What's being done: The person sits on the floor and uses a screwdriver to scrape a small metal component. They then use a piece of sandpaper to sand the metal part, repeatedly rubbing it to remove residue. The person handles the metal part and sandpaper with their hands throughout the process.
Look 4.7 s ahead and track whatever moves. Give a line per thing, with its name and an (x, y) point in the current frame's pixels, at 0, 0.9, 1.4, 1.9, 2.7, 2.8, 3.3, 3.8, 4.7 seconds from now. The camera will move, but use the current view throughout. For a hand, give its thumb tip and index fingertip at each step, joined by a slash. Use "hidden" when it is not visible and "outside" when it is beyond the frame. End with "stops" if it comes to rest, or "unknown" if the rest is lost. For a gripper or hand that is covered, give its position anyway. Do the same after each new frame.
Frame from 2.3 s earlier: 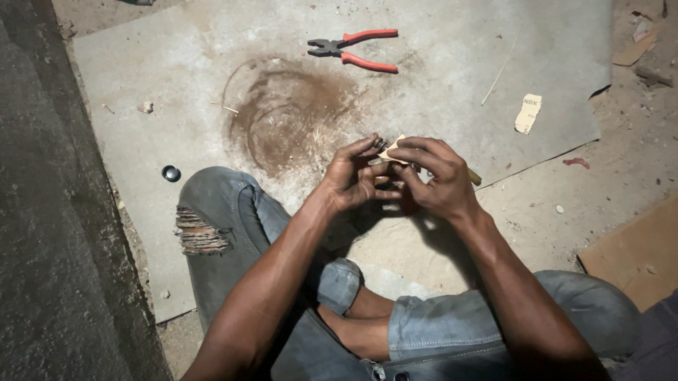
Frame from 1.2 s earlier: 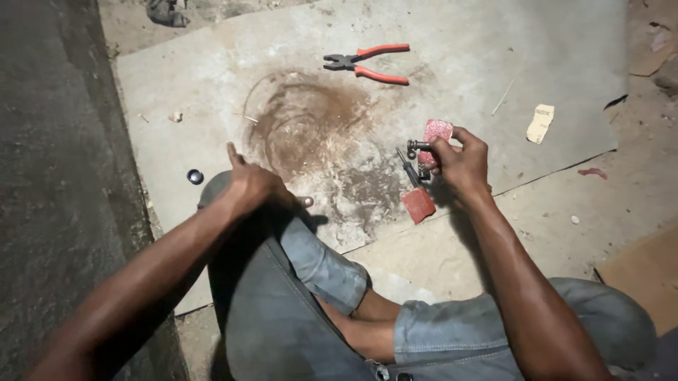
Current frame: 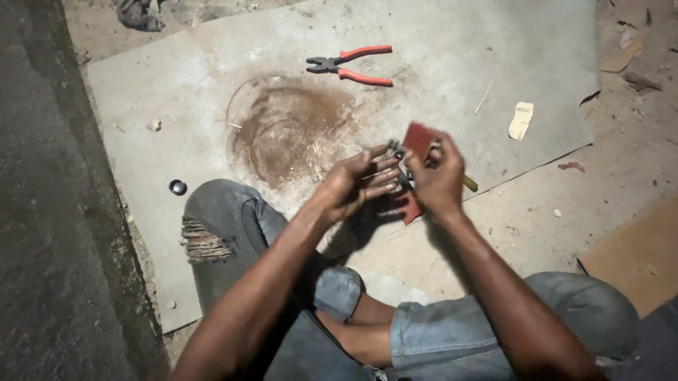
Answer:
small cylindrical metal part: (395, 149) hidden hidden (381, 169) hidden hidden hidden (378, 165) hidden
red sandpaper piece with cream backing: (418, 141) (388, 163) (379, 174) (420, 142) (392, 163) (376, 180) (395, 159) (398, 160) (383, 166)
left hand: (364, 150)/(385, 148) (367, 162)/(375, 154) (368, 155)/(377, 157) (368, 153)/(373, 157) (371, 155)/(382, 159) (372, 155)/(381, 159) (368, 154)/(379, 157) (365, 152)/(371, 156) (372, 159)/(377, 158)
right hand: (407, 156)/(416, 136) (387, 181)/(382, 184) (379, 192)/(370, 179) (423, 149)/(418, 139) (383, 185)/(375, 180) (383, 187)/(373, 182) (388, 179)/(381, 172) (395, 180)/(386, 168) (385, 189)/(378, 183)

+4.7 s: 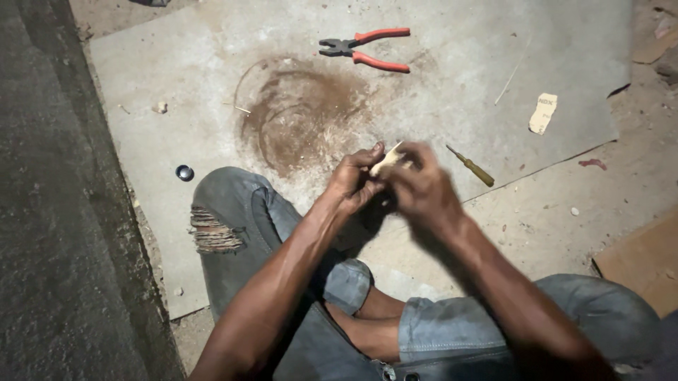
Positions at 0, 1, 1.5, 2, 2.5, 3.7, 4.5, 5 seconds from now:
red sandpaper piece with cream backing: (388, 160) (420, 153) (409, 155) (397, 158) (383, 169) (383, 176) (398, 161) (405, 158)
left hand: (375, 151)/(381, 150) (379, 159)/(376, 153) (398, 179)/(388, 139) (404, 173)/(375, 129) (404, 176)/(375, 130) (403, 179)/(386, 133) (400, 174)/(371, 134) (379, 157)/(391, 149)
right hand: (389, 184)/(382, 178) (425, 142)/(420, 142) (401, 167)/(392, 151) (398, 180)/(390, 173) (400, 174)/(391, 171) (399, 182)/(389, 176) (396, 168)/(393, 157) (400, 165)/(397, 151)

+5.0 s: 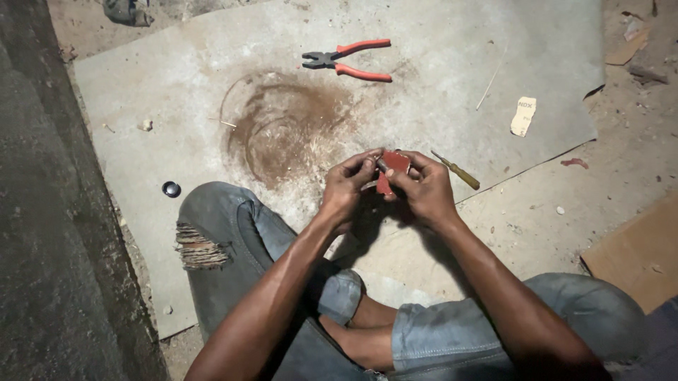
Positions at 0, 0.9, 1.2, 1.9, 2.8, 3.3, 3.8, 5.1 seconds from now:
red sandpaper piece with cream backing: (395, 163) (378, 162) (378, 162) (369, 172) (389, 158) (378, 177) (399, 154) (371, 173)
right hand: (390, 171)/(387, 156) (375, 184)/(369, 170) (373, 180)/(373, 175) (375, 182)/(367, 176) (381, 179)/(379, 175) (384, 183)/(380, 181) (394, 172)/(391, 161) (384, 184)/(389, 194)

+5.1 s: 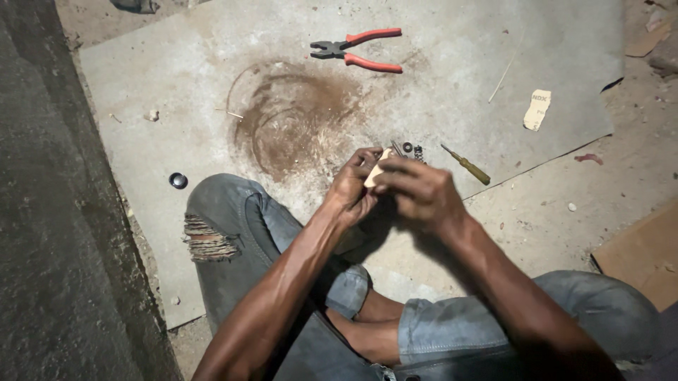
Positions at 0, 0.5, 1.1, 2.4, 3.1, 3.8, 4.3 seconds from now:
small cylindrical metal part: hidden (384, 161) (401, 177) (381, 165) (387, 170) (394, 175) hidden
red sandpaper piece with cream backing: (377, 169) (395, 158) (397, 157) (430, 141) (374, 177) (422, 139) (379, 169)
right hand: (391, 180)/(396, 191) (406, 176)/(398, 184) (416, 169)/(395, 169) (438, 151)/(432, 144) (401, 187)/(384, 182) (437, 153)/(420, 146) (401, 184)/(387, 176)

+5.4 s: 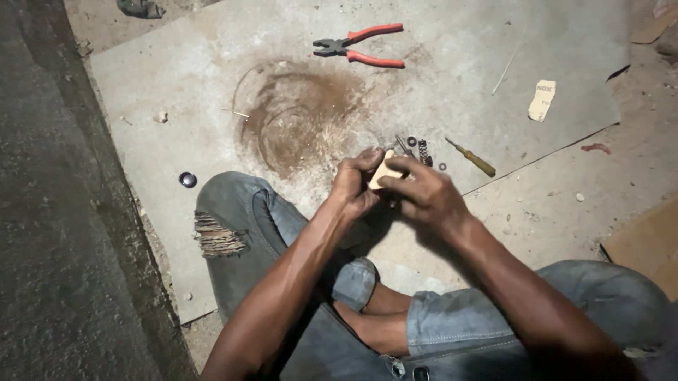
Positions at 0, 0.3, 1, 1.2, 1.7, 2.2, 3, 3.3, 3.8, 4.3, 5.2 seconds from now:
small cylindrical metal part: hidden (400, 173) hidden hidden hidden (380, 153) hidden hidden hidden (388, 165) (387, 164)
red sandpaper piece with cream backing: (383, 171) (400, 153) (393, 157) (389, 150) (388, 154) (423, 140) (393, 155) (388, 162) (382, 166) (425, 139) (381, 167)
left hand: (377, 156)/(385, 148) (380, 157)/(385, 150) (373, 147)/(382, 143) (371, 144)/(383, 143) (380, 154)/(386, 141) (368, 142)/(380, 139) (377, 157)/(386, 149) (381, 159)/(385, 149) (379, 155)/(387, 148) (380, 158)/(385, 147) (379, 152)/(387, 151)
right hand: (396, 188)/(388, 177) (398, 178)/(398, 175) (404, 174)/(393, 159) (406, 176)/(389, 161) (409, 178)/(390, 165) (431, 142)/(425, 135) (395, 174)/(390, 165) (394, 180)/(385, 171) (397, 179)/(389, 170) (431, 151)/(427, 143) (399, 178)/(389, 174)

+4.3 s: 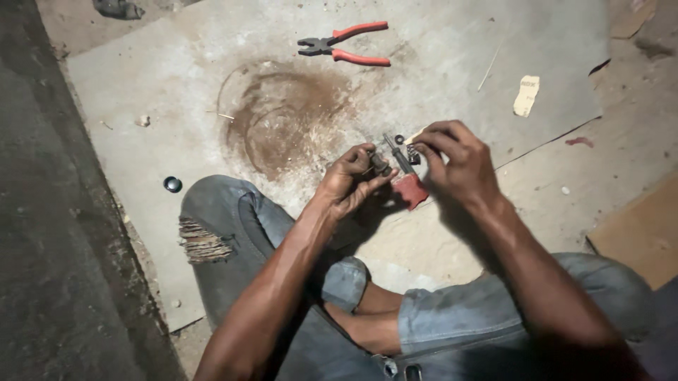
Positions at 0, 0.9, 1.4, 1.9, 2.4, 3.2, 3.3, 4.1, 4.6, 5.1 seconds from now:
red sandpaper piece with cream backing: (414, 137) (372, 166) (410, 136) (395, 143) (368, 165) (371, 160) (372, 157) (395, 138) (366, 170) (411, 138)
right hand: (420, 149)/(416, 140) (389, 176)/(379, 172) (420, 142)/(416, 134) (396, 160)/(392, 153) (373, 184)/(363, 177) (382, 180)/(367, 171) (382, 174)/(372, 166) (401, 149)/(396, 141) (376, 202)/(374, 189) (420, 140)/(418, 133)

